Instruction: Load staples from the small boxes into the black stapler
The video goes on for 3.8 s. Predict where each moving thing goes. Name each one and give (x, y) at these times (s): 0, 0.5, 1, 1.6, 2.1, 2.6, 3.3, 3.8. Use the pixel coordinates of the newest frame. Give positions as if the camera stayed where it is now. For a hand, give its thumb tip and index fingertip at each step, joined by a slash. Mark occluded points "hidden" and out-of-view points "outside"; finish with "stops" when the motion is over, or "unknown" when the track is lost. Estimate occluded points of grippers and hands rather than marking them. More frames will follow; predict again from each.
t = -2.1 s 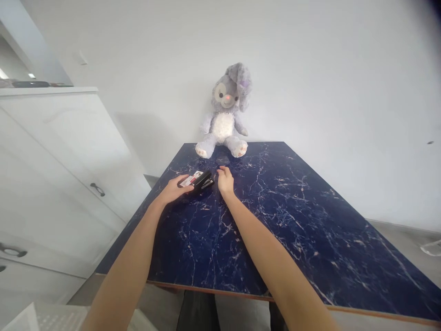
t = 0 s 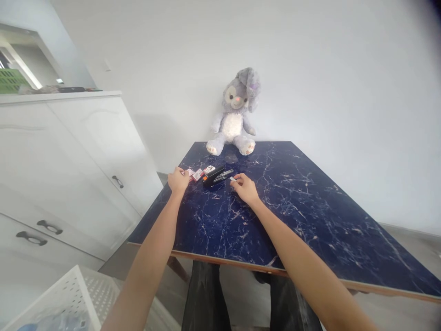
red and white staple box: (188, 173) (200, 168) (221, 173) (223, 176) (224, 175) stops
left hand: (187, 171)/(185, 171) (201, 169)/(200, 164) (218, 175)/(218, 168) (220, 177)/(221, 172) (219, 175)/(220, 171) (220, 175)/(221, 172) stops
right hand: (233, 182)/(234, 181) (232, 182)/(230, 181) (239, 174)/(237, 171) (239, 173)/(238, 172) (238, 173)/(237, 172) (238, 171)/(236, 173) (239, 170)/(240, 172) (239, 171)/(239, 171)

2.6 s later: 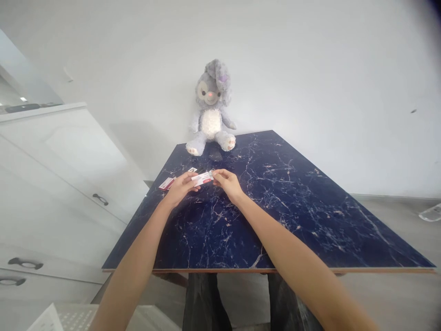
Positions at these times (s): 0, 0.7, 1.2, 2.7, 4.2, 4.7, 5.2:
red and white staple box: (201, 178) (204, 177) (203, 176) (203, 177) (206, 178) (202, 177) (169, 171)
left hand: (196, 180)/(198, 175) (199, 180)/(201, 173) (198, 180)/(199, 173) (199, 179)/(199, 174) (202, 183)/(201, 178) (198, 185)/(199, 175) (166, 168)/(170, 170)

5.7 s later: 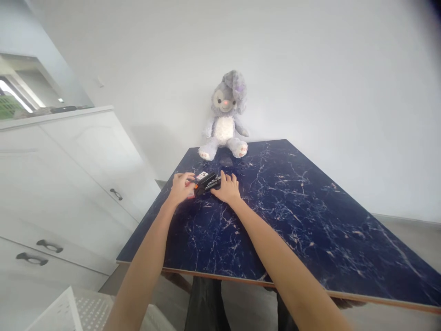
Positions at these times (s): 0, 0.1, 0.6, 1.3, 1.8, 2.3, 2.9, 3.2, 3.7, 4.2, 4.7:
red and white staple box: hidden hidden hidden (181, 180) (183, 182) (185, 184) (185, 188) hidden hidden hidden hidden
small white box with dark picture: (202, 176) (202, 176) (202, 176) (202, 176) (202, 176) (202, 176) (202, 176) (202, 176) (202, 176) (195, 178) (189, 180)
left hand: (193, 187)/(195, 177) (199, 193)/(198, 176) (202, 194)/(200, 176) (186, 181)/(181, 175) (185, 182)/(186, 176) (192, 191)/(196, 183) (187, 192)/(188, 183) (191, 191)/(194, 182) (193, 180)/(199, 178) unknown
right hand: (214, 189)/(224, 171) (214, 189)/(223, 170) (212, 193)/(216, 171) (222, 185)/(224, 174) (221, 186)/(222, 177) (221, 187)/(221, 180) (220, 186)/(220, 182) (217, 188)/(219, 173) (218, 188)/(218, 174) (214, 187)/(215, 177) (216, 187)/(216, 177)

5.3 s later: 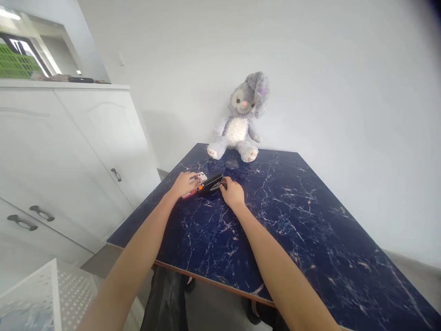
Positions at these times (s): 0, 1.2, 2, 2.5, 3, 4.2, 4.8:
black stapler with orange button: (211, 184) (222, 195) (251, 206) stops
red and white staple box: hidden hidden (219, 195) (219, 195) (217, 196) (241, 198) (237, 194)
red and white staple box: (189, 194) (199, 203) (224, 207) stops
small white box with dark picture: (201, 177) (216, 185) (237, 191) (237, 191) (237, 191) (237, 191) hidden
left hand: (199, 180)/(200, 175) (213, 192)/(219, 182) (226, 205)/(230, 193) (225, 206)/(228, 193) (217, 198)/(217, 193) (236, 195)/(234, 194) (231, 189)/(229, 188)
right hand: (222, 186)/(222, 181) (230, 202)/(229, 196) (253, 215)/(256, 212) (257, 216)/(256, 212) (273, 209)/(269, 205) (248, 209)/(247, 191) (252, 204)/(249, 202)

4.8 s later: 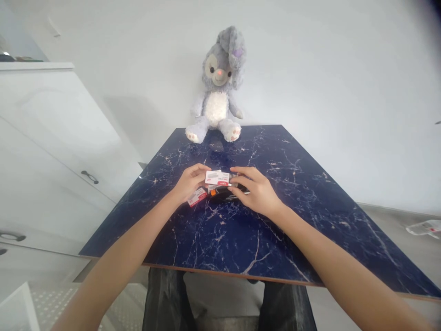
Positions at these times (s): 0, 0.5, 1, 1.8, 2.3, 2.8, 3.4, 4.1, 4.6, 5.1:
red and white staple box: (217, 178) (218, 180) (216, 177) (220, 179) (220, 180) (217, 172) (221, 174) (228, 176) (225, 175) (213, 175)
silver strip of staples: hidden hidden hidden hidden hidden (247, 166) (247, 165) (247, 164) (243, 163) (257, 165)
left hand: (211, 173)/(209, 173) (212, 175)/(210, 174) (209, 173)/(208, 171) (211, 175)/(211, 175) (211, 176)/(212, 175) (209, 172)/(210, 170) (212, 175)/(214, 170) (221, 189)/(221, 174) (221, 187)/(220, 172) (209, 180)/(209, 178)
right hand: (234, 187)/(231, 185) (233, 190)/(234, 189) (235, 186)/(231, 180) (235, 185)/(231, 185) (238, 185)/(236, 185) (253, 173)/(251, 173) (248, 171)/(242, 172) (245, 172)/(241, 172) (242, 174)/(238, 170) (258, 167)/(262, 168)

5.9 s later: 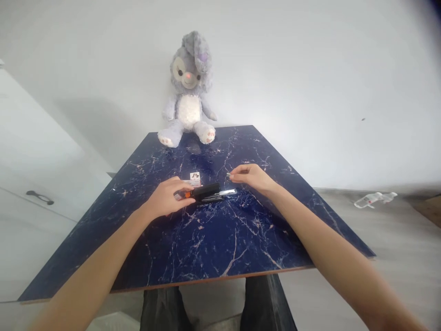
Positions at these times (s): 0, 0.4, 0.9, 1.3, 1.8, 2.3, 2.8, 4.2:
black stapler with orange button: (203, 192) (205, 192) (203, 191) (203, 192) (205, 192) (215, 193) stops
red and white staple box: hidden hidden hidden hidden hidden hidden (190, 182) (204, 200)
red and white staple box: (184, 188) (184, 188) (184, 188) (184, 188) (184, 188) (184, 188) (184, 188) (177, 202)
silver strip of staples: (229, 176) (225, 189) (226, 191) hidden hidden hidden hidden hidden
left hand: (193, 199)/(192, 190) (193, 199)/(191, 191) (192, 200)/(192, 190) (189, 203)/(189, 195) (193, 203)/(192, 196) (202, 205)/(206, 189) (193, 192)/(193, 175) (195, 211)/(204, 187)
right hand: (231, 177)/(231, 176) (229, 193)/(227, 191) (229, 195)/(227, 190) (237, 193)/(235, 189) (225, 196)/(215, 173) (229, 185)/(223, 170) (272, 143)/(259, 149) (219, 187)/(214, 176)

